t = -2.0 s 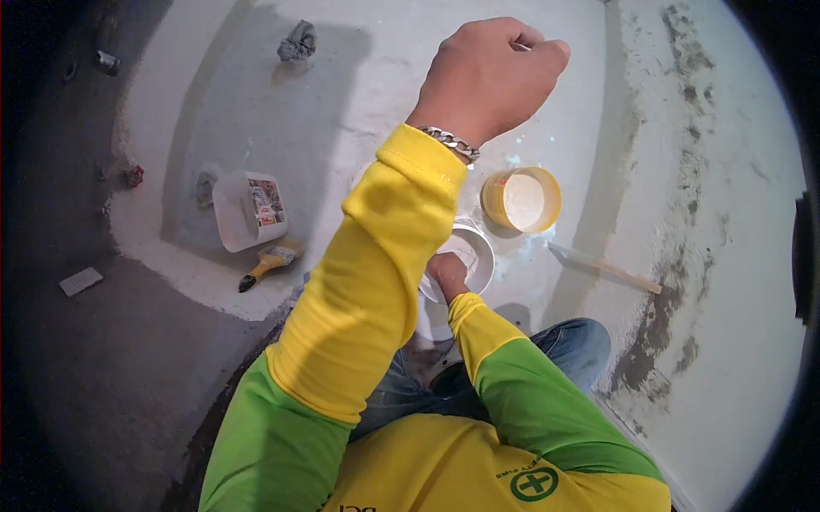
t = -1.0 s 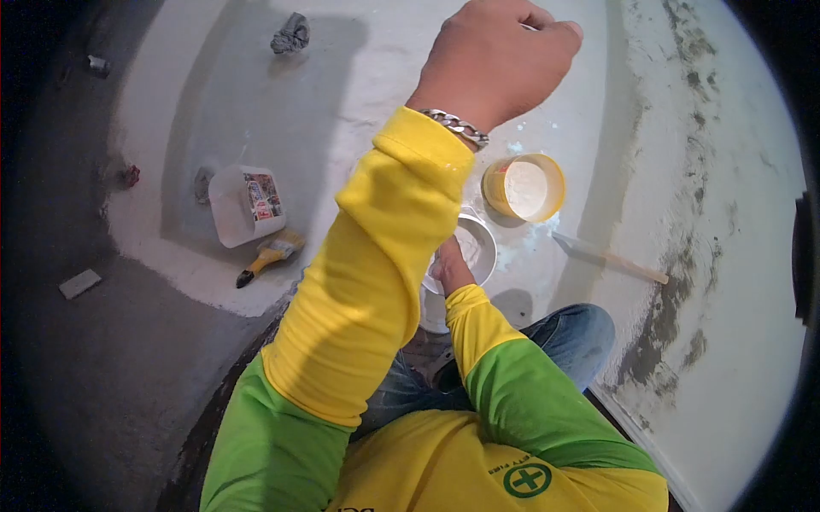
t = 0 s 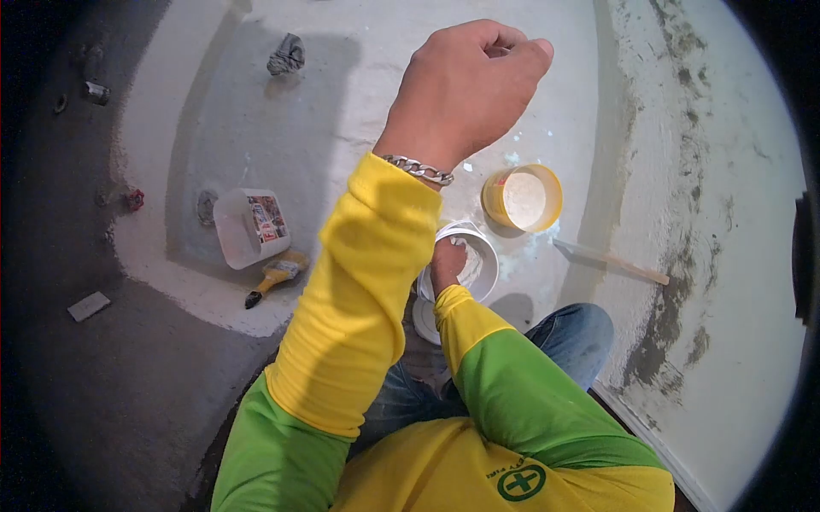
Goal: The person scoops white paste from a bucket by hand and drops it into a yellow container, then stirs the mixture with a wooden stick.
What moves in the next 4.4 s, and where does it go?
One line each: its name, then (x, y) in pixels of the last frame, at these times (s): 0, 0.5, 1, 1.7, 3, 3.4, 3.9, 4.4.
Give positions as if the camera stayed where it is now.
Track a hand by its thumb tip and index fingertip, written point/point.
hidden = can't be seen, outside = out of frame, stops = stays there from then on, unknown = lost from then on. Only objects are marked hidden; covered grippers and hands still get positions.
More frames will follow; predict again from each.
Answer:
lump of white paste: hidden hidden (439, 258) (463, 271) (492, 247) (531, 201) hidden hidden
left hand: (543, 52)/(522, 64) (568, 63)/(545, 75) (572, 74)/(550, 82) (586, 68)/(561, 75) (609, 95)/(585, 95) (602, 92)/(575, 86) (604, 90)/(578, 85) (592, 85)/(569, 86)
right hand: (443, 233)/(456, 243) (421, 239)/(423, 237) (442, 235)/(424, 236) (472, 248)/(460, 250) (503, 220)/(495, 224) (545, 182)/(530, 175) (541, 186)/(540, 187) (521, 198)/(531, 193)

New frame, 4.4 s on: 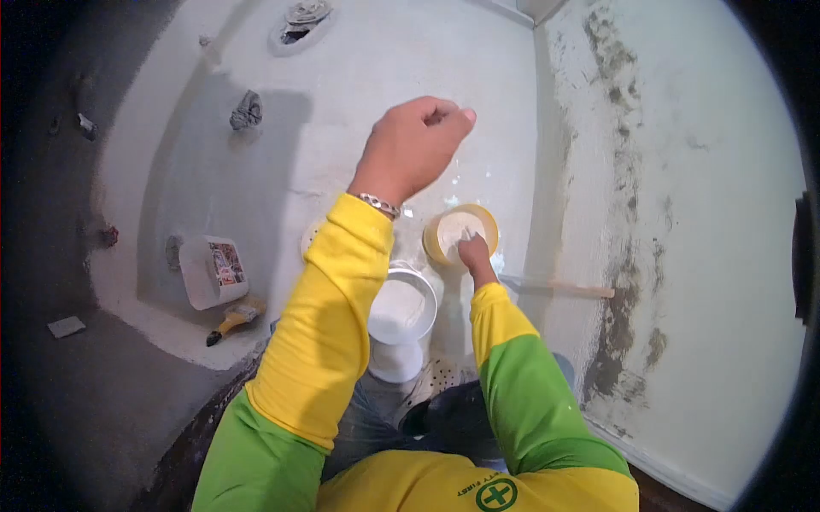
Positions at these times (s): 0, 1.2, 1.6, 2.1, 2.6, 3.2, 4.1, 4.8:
wooden stirring stick: (556, 287) (554, 285) (619, 277) (517, 250) (512, 239) (506, 231) (488, 240) (511, 235)
left hand: (467, 119)/(456, 124) (553, 202)/(533, 186) (538, 192)/(515, 179) (501, 168)/(479, 157) (510, 163)/(487, 156) (502, 154)/(480, 148) (531, 159)/(511, 154) (539, 192)/(516, 179)
right hand: (459, 237)/(470, 232) (586, 279)/(581, 278) (648, 280)/(645, 279) (523, 244)/(521, 254) (511, 234)/(511, 236) (502, 229)/(503, 230) (492, 233)/(491, 232) (507, 230)/(508, 229)

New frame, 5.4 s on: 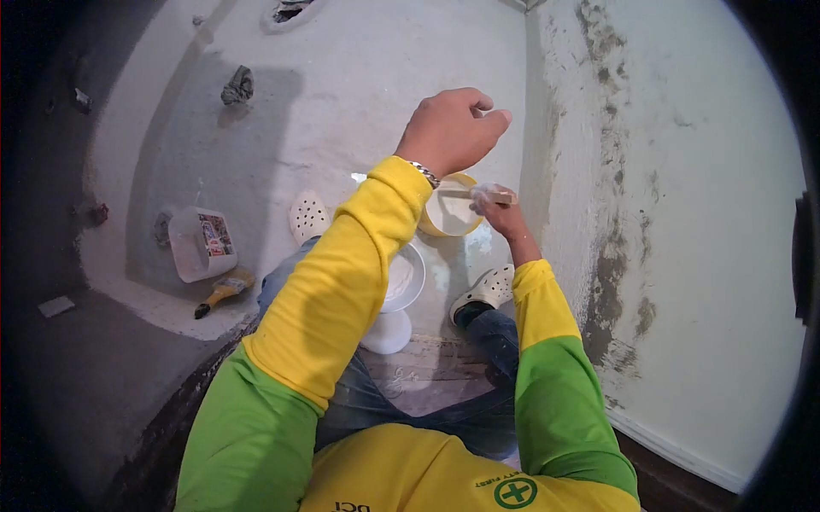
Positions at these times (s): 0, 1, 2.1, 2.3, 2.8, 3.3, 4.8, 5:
wooden stirring stick: (477, 196) (483, 201) (486, 205) (488, 215) (492, 205) (497, 224) (485, 211) (476, 204)
left hand: (503, 116)/(483, 113) (506, 111)/(486, 108) (518, 112)/(498, 106) (520, 117)/(500, 108) (520, 110)/(496, 104) (520, 112)/(497, 107) (520, 121)/(498, 110) (528, 131)/(507, 119)
right hand: (482, 193)/(481, 192) (488, 198)/(487, 196) (486, 206)/(485, 204) (483, 209)/(481, 209) (495, 203)/(492, 201) (504, 218)/(502, 219) (490, 205)/(489, 206) (480, 206)/(479, 204)

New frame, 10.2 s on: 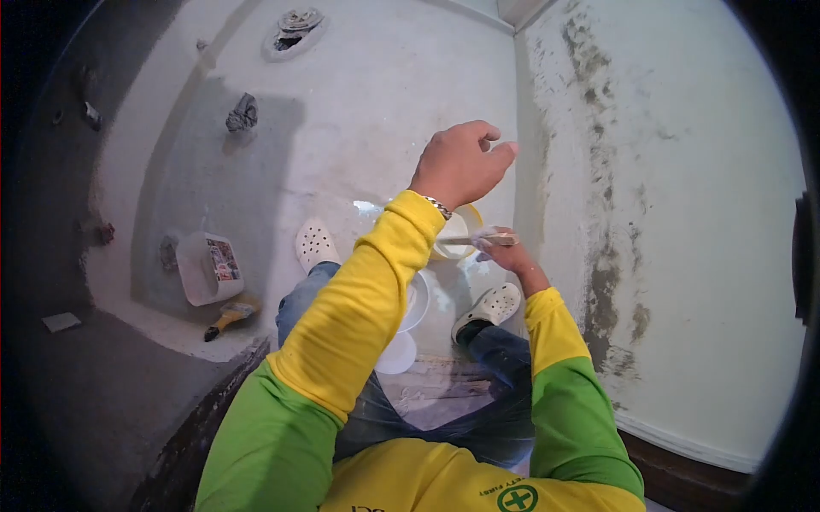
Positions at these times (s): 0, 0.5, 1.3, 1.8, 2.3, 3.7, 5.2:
wooden stirring stick: (474, 241) (500, 193) (473, 225) (473, 225) (477, 232) (479, 220) (474, 219)
right hand: (478, 240)/(474, 238) (499, 195)/(495, 193) (471, 225)/(469, 221) (470, 227)/(468, 223) (472, 233)/(470, 229) (476, 221)/(476, 216) (475, 222)/(477, 218)

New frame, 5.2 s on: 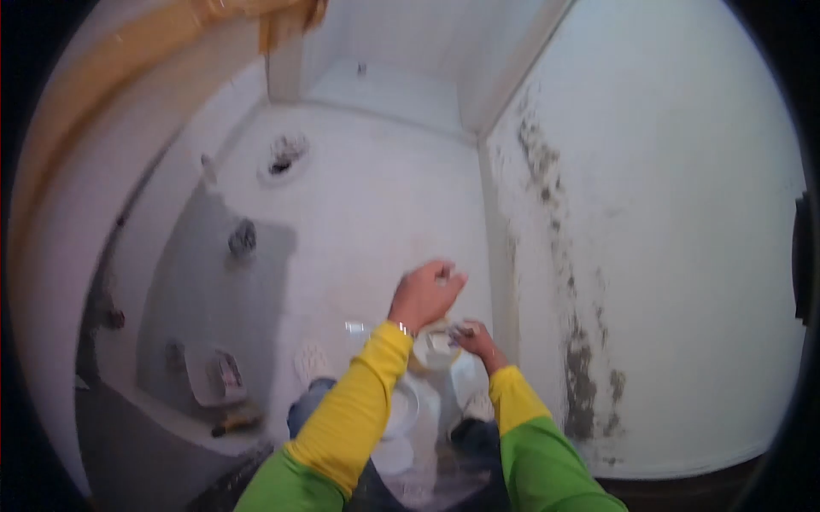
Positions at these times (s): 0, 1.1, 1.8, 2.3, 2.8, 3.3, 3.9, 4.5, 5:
wooden stirring stick: (451, 332) (451, 343) (448, 336) (450, 348) (489, 338) (464, 343) (453, 339) (468, 337) (459, 342)
left hand: (463, 275)/(448, 266) (459, 276)/(445, 270) (446, 269)/(434, 266) stops
right hand: (452, 334)/(453, 331) (454, 344)/(450, 340) (451, 338)/(448, 333) (452, 347)/(448, 345) (494, 334)/(492, 331) (462, 340)/(460, 338) stops

